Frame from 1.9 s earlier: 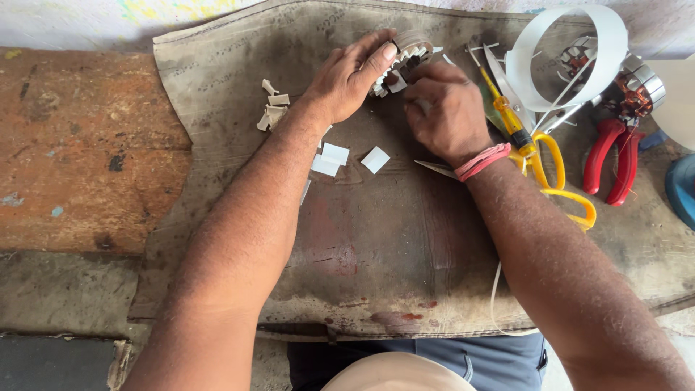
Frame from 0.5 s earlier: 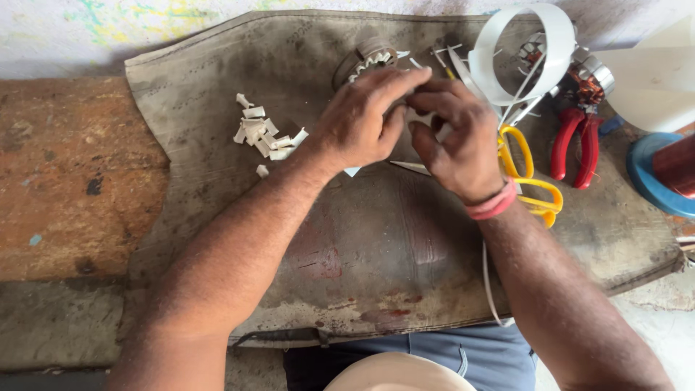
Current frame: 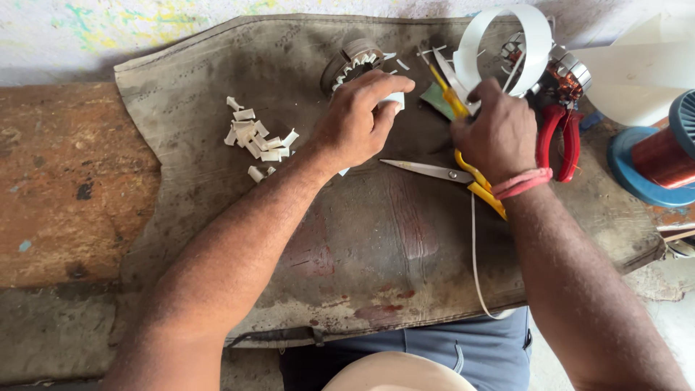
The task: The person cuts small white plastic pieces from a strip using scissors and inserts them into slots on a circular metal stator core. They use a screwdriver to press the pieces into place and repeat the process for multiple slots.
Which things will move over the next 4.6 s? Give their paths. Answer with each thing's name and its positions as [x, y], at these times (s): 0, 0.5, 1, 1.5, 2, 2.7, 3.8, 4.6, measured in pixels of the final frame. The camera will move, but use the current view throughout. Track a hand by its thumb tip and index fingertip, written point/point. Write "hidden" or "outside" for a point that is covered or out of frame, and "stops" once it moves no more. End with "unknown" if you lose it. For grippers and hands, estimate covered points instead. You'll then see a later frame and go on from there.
small white plastic piece: [394, 101] [407, 116] [396, 79] [424, 14] [416, 21] [418, 23] [422, 31] [432, 54]
yellow-handled scissors: [460, 177] [461, 177] [527, 148] [458, 80] [438, 95] [440, 95] [444, 93] [451, 90]
left hand: [394, 103]/[407, 85] [409, 116]/[408, 108] [401, 78]/[400, 71] [431, 18]/[430, 4] [421, 22]/[421, 10] [424, 23]/[421, 13] [431, 34]/[429, 25] [439, 54]/[437, 46]
right hand: [459, 119]/[471, 100] [509, 213]/[496, 186] [555, 179]/[563, 111] [469, 146]/[455, 80] [435, 172]/[443, 92] [443, 172]/[441, 96] [446, 170]/[445, 95] [452, 163]/[452, 90]

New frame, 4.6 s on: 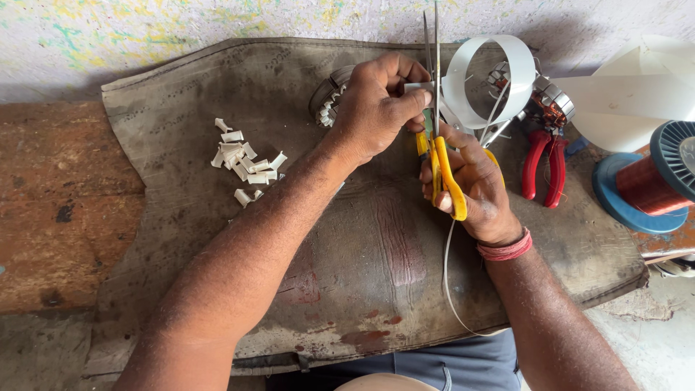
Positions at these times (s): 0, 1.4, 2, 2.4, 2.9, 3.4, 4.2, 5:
small white plastic piece: [419, 92] [387, 174] [384, 176] stops
yellow-handled scissors: [437, 130] [465, 141] [471, 150] stops
left hand: [425, 93]/[424, 85] [381, 164]/[384, 162] [384, 172]/[388, 129] [380, 168]/[382, 143] [372, 168]/[379, 152] [374, 169]/[383, 151] [383, 177]/[381, 155] [372, 175]/[371, 173]
right hand: [438, 201]/[438, 127] [467, 173]/[470, 168] [393, 171]/[390, 164] [396, 172]/[391, 168] [399, 177]/[392, 175] stops

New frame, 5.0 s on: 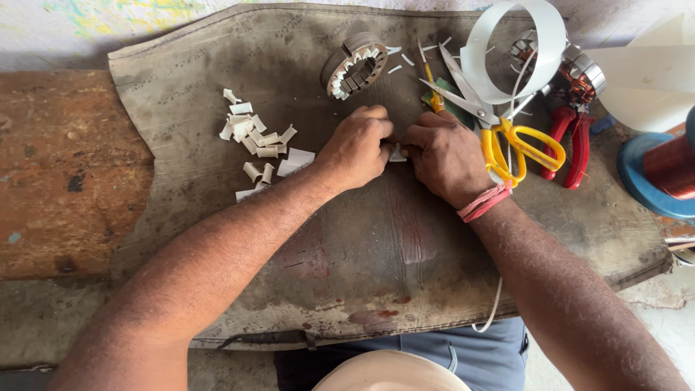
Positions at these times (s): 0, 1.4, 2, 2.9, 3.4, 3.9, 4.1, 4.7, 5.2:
small white plastic piece: [397, 153] [397, 155] [400, 150] [400, 138] stops
yellow-handled scissors: [492, 121] [492, 121] [485, 124] [507, 166] [494, 167] [492, 174] stops
left hand: [385, 149]/[384, 146] [376, 163]/[380, 155] [404, 158]/[387, 147] [390, 155]/[384, 146] [392, 157]/[385, 147] [394, 156]/[386, 147] stops
right hand: [408, 152]/[408, 144] [423, 171]/[412, 160] [479, 119]/[482, 101] [435, 143]/[446, 129] [410, 145]/[434, 136] [407, 143]/[429, 140] [410, 140]/[429, 137] stops

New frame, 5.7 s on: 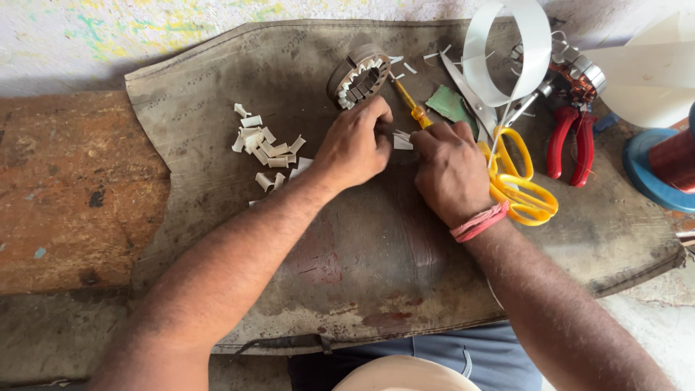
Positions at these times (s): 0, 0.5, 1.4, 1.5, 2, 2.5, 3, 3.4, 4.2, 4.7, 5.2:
small white plastic piece: [403, 141] [400, 140] [400, 141] [399, 140] [403, 140] [399, 125] [350, 59] [367, 66] [370, 96] [361, 93] [364, 99]
yellow-handled scissors: [491, 179] [487, 172] [490, 171] [491, 170] [493, 172] [460, 163] stops
left hand: [384, 140]/[387, 121] [377, 151]/[401, 113] [375, 155]/[393, 124] [374, 155]/[392, 126] [391, 143]/[397, 121] [400, 127]/[398, 121] [354, 72]/[356, 61] [356, 73]/[362, 56] [356, 95]/[359, 90] [347, 92]/[346, 91] [351, 98]/[346, 98]
right hand: [428, 153]/[412, 137] [423, 165]/[408, 142] [424, 175]/[411, 151] [424, 175]/[411, 150] [426, 173]/[408, 153] [427, 130]/[430, 120] [360, 67]/[357, 46] [373, 68]/[369, 54] [380, 96]/[384, 93] [363, 109]/[362, 78] [368, 112]/[367, 89]

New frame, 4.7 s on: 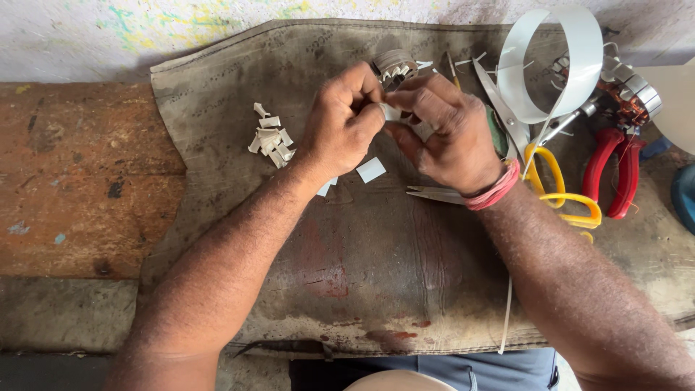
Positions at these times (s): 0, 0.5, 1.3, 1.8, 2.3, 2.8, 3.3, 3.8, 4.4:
circular metal stator core with white inserts: [394, 68] [394, 68] [398, 87] [404, 92] [401, 94] stops
small white plastic piece: [390, 112] [392, 118] [405, 124] [415, 111] [412, 112] [409, 111] hidden hidden hidden
left hand: [375, 108]/[373, 108] [379, 114]/[374, 115] [414, 39]/[398, 50] [382, 39]/[383, 64] [387, 46]/[394, 65] [387, 45]/[392, 67] [396, 48]/[394, 74] stops
right hand: [390, 130]/[392, 99] [395, 133]/[396, 111] [404, 132]/[409, 114] [417, 121]/[426, 112] [415, 115]/[422, 107] [410, 116]/[416, 117] [410, 122]/[413, 111] [410, 123]/[421, 107] [404, 128]/[424, 108]

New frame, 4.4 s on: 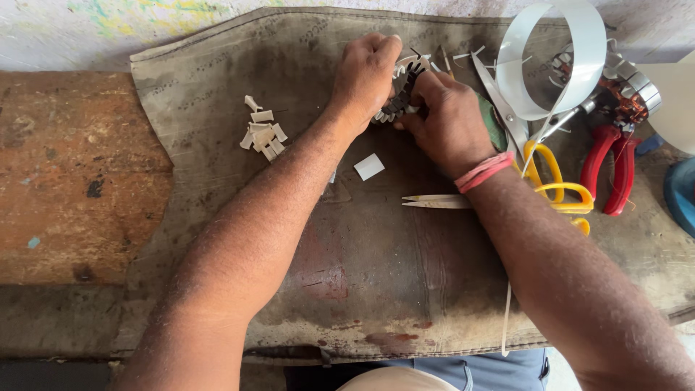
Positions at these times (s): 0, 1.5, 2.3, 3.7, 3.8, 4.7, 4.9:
circular metal stator core with white inserts: [402, 89] [423, 92] [418, 92] stops
left hand: [394, 40]/[390, 66] [426, 52]/[410, 80] [426, 52]/[408, 78] [425, 63]/[426, 67] [425, 65]/[427, 68] stops
right hand: [400, 122]/[421, 102] [422, 113]/[435, 54] [419, 113]/[434, 48] [413, 112]/[434, 54] [413, 111]/[433, 54] [421, 116]/[433, 49] [419, 114]/[432, 49]

